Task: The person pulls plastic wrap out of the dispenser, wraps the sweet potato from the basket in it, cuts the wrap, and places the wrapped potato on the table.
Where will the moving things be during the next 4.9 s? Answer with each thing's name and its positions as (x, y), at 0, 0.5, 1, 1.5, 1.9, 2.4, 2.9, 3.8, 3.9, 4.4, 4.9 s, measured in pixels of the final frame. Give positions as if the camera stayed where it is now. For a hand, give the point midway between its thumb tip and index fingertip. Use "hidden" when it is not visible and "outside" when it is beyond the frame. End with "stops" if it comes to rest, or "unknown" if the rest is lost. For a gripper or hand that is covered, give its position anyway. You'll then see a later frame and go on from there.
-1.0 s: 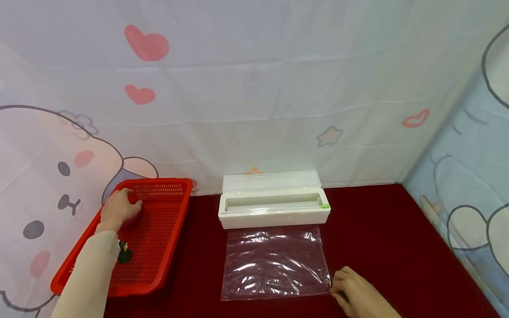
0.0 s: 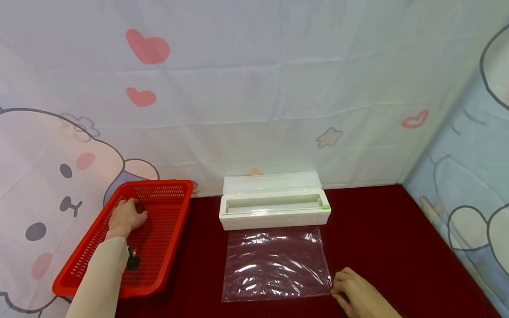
purple sweet potato: (138, 208) (140, 209) (141, 212) (142, 213) (143, 212) (143, 213) (144, 210) (145, 208) (144, 207) (144, 201) (145, 197)
left hand: (147, 205) (148, 207) (148, 210) (148, 211) (149, 213) (149, 215) (151, 213) (153, 208) (153, 207) (152, 201) (153, 196)

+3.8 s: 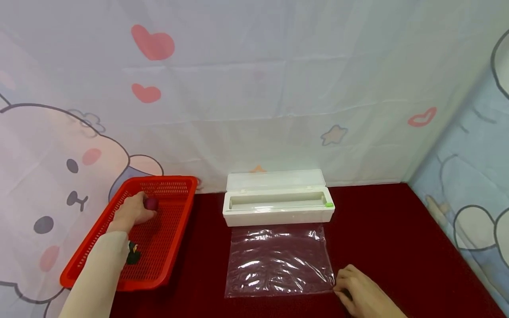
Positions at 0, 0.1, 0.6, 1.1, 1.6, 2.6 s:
purple sweet potato: (150, 204) (149, 203) (149, 197) (150, 192) (154, 193) (169, 193)
left hand: (157, 204) (157, 203) (157, 197) (158, 192) (162, 194) (176, 191)

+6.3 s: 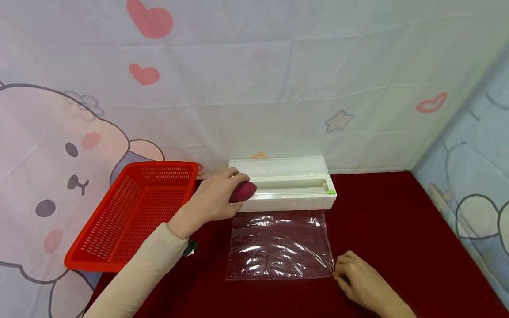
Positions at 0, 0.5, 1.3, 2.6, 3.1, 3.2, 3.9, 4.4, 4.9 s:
purple sweet potato: (243, 192) (248, 192) (259, 190) (271, 192) (274, 195) (275, 196) (278, 200) (280, 202) (281, 205)
left hand: (244, 189) (249, 189) (259, 188) (271, 191) (274, 193) (275, 194) (278, 197) (279, 200) (280, 202)

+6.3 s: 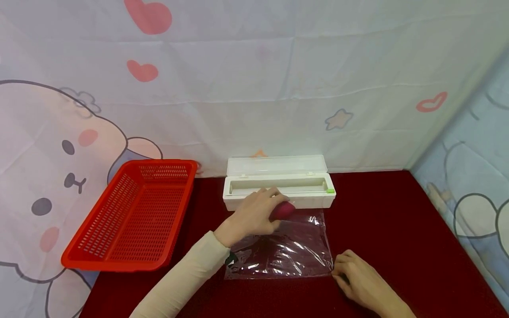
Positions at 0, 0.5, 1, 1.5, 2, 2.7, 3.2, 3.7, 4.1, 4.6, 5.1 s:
purple sweet potato: (282, 211) (281, 214) (281, 218) (281, 220) (282, 223) (281, 227) stops
left hand: (281, 208) (282, 210) (281, 215) (282, 217) (281, 220) (280, 222) stops

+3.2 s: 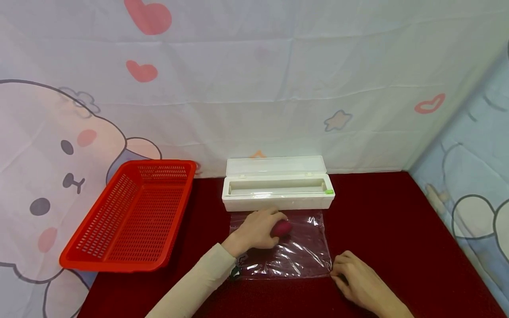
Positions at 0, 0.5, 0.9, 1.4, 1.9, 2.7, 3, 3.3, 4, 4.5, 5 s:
left hand: (279, 224) (278, 226) (279, 225) (279, 225) (279, 225) (278, 223) (276, 223) (273, 223) (266, 224) (259, 228) (252, 235)

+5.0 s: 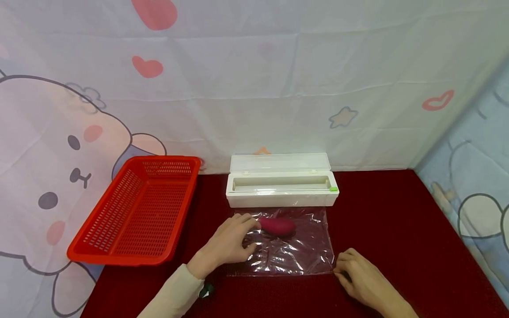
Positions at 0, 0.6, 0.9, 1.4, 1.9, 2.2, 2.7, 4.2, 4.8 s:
left hand: (256, 232) (256, 240) (252, 243) (248, 254) (242, 261) (238, 263) (233, 269) (233, 258) (231, 251)
right hand: (328, 267) (328, 268) (328, 267) (328, 268) (328, 268) (329, 268) (329, 268) (330, 260) (331, 254)

